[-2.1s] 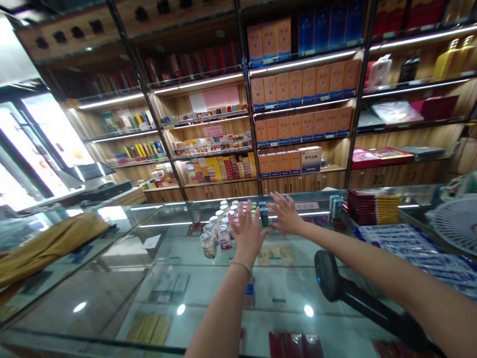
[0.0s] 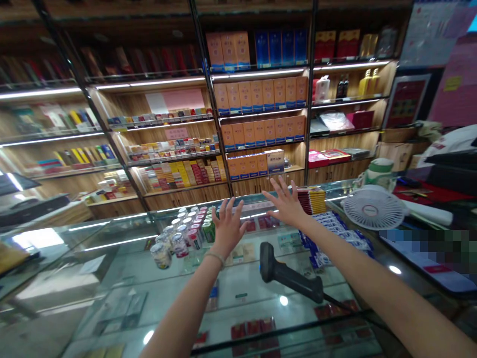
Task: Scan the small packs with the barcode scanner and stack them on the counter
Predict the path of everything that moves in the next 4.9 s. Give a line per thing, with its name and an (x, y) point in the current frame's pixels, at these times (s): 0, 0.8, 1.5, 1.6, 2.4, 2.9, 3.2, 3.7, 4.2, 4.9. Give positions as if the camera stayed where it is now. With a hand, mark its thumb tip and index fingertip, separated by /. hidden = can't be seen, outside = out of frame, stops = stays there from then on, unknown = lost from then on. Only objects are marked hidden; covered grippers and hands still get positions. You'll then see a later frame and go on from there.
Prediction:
small teal pack: (284, 207) (284, 207) (284, 202) (284, 202) (264, 216) (262, 218) (262, 215) (260, 211) (261, 216) (260, 220)
left hand: (247, 221)/(243, 203) (278, 209)/(278, 194) (281, 209)/(283, 201) (281, 209)/(282, 202) (260, 222)/(262, 217) (263, 228)/(258, 218) (259, 227)/(256, 221) (253, 225)/(252, 219) stops
right hand: (268, 212)/(264, 192) (289, 204)/(286, 193) (288, 200)/(288, 198) (287, 201)/(288, 200) (268, 219)/(270, 216) (269, 212)/(271, 212) (270, 211)/(270, 211) (274, 216)/(271, 210) (274, 219)/(273, 207) (273, 278)/(281, 260)

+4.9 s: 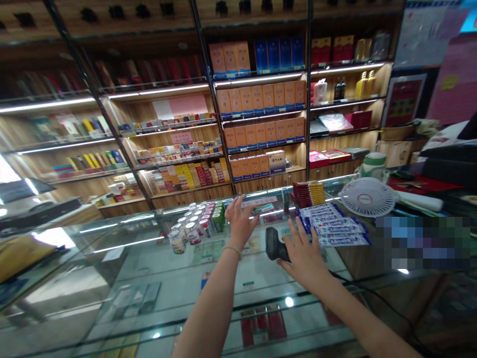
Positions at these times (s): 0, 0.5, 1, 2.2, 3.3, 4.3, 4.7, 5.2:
small teal pack: (264, 209) (260, 210) (261, 210) (262, 209) (257, 208) (235, 213) (228, 215) (228, 216)
left hand: (256, 215)/(255, 210) (255, 215)/(255, 210) (255, 216)/(255, 210) (255, 214)/(254, 208) (258, 214)/(254, 209) (235, 224)/(232, 221) (226, 223)/(225, 211) (225, 224)/(225, 216)
right hand: (277, 257)/(283, 241) (288, 255)/(283, 238) (288, 259)/(283, 242) (275, 251)/(278, 236) (261, 206)/(261, 201) (238, 212)/(240, 210) (232, 215)/(235, 214) (231, 221)/(233, 213)

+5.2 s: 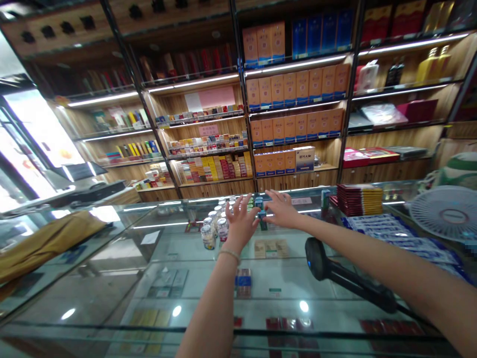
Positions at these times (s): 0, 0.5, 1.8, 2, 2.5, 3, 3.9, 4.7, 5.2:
small teal pack: (326, 200) (326, 200) (326, 200) (326, 200) (326, 200) (326, 200) (326, 200) (323, 191) (317, 192)
left hand: (257, 221)/(258, 213) (256, 221)/(256, 214) (253, 216)/(254, 209) (254, 217)/(255, 208) (261, 216)/(260, 203) (266, 213)/(266, 202) (314, 191)/(314, 179) (322, 195)/(320, 192) (316, 197)/(314, 196)
right hand: (264, 218)/(265, 210) (267, 228)/(266, 210) (263, 220)/(262, 205) (263, 220)/(262, 203) (278, 223)/(270, 202) (308, 202)/(303, 183) (331, 192)/(327, 176) (331, 193)/(329, 188) (326, 193)/(324, 191)

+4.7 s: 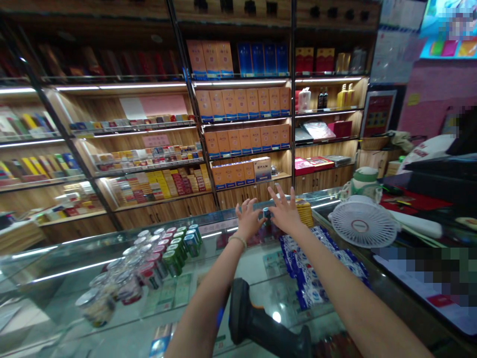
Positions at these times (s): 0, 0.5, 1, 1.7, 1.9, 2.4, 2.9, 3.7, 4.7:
small teal pack: (266, 214) (259, 217) (238, 228) (232, 246) (234, 248) (232, 257) (232, 248) (231, 245) (230, 253)
left hand: (264, 219)/(263, 215) (257, 223)/(255, 221) (235, 237)/(234, 233) (226, 256)/(226, 252) (228, 260)/(227, 256) (229, 265)/(231, 258) (221, 260)/(215, 247) (223, 263)/(218, 258) (222, 262)/(218, 256)
right hand: (271, 216)/(270, 211) (265, 218)/(263, 216) (243, 229)/(243, 227) (237, 249)/(233, 240) (239, 252)/(235, 241) (239, 261)/(233, 253) (245, 247)/(241, 240) (249, 250)/(242, 242) (252, 338)/(260, 316)

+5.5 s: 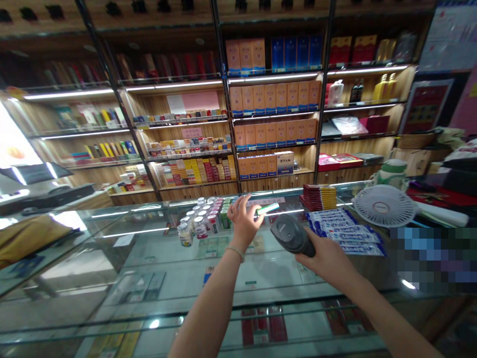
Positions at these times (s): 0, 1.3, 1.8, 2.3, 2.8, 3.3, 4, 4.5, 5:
black barcode scanner: (300, 241) (290, 250) (296, 257) stops
small teal pack: (268, 209) (268, 208) (268, 208) (267, 205) (267, 206) (262, 200) (241, 214) (238, 217) (238, 218)
left hand: (262, 214)/(259, 210) (261, 214)/(259, 209) (261, 214)/(259, 208) (262, 212)/(259, 207) (264, 214)/(262, 210) (260, 210)/(257, 206) (242, 226)/(238, 222) (235, 224)/(235, 213) (235, 224)/(236, 214)
right hand: (299, 253)/(296, 241) (287, 255)/(287, 243) (284, 243)/(285, 227) (279, 214)/(276, 199) (274, 207)/(271, 200) (266, 198)/(265, 195) (245, 212)/(246, 211) (241, 217)/(243, 215) (243, 221)/(241, 211)

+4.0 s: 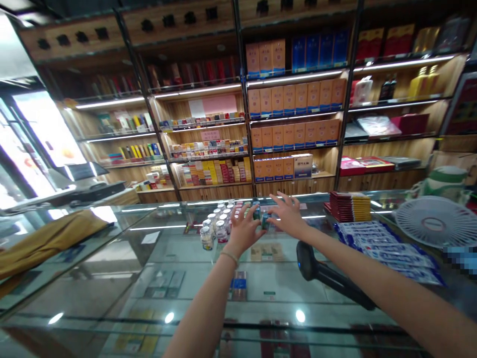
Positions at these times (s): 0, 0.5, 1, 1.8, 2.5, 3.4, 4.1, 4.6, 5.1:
left hand: (264, 232)/(260, 227) (257, 228)/(257, 217) (257, 228)/(258, 219) (253, 224)/(255, 216) (255, 225)/(255, 210) (269, 218)/(267, 202) (300, 203)/(295, 187) (323, 189)/(316, 175) (340, 193)/(328, 182)
right hand: (268, 217)/(269, 216) (263, 222)/(264, 220) (265, 226)/(263, 215) (263, 222)/(261, 213) (261, 219)/(259, 206) (300, 215)/(295, 198) (346, 196)/(342, 179) (367, 188)/(368, 176) (360, 193)/(366, 188)

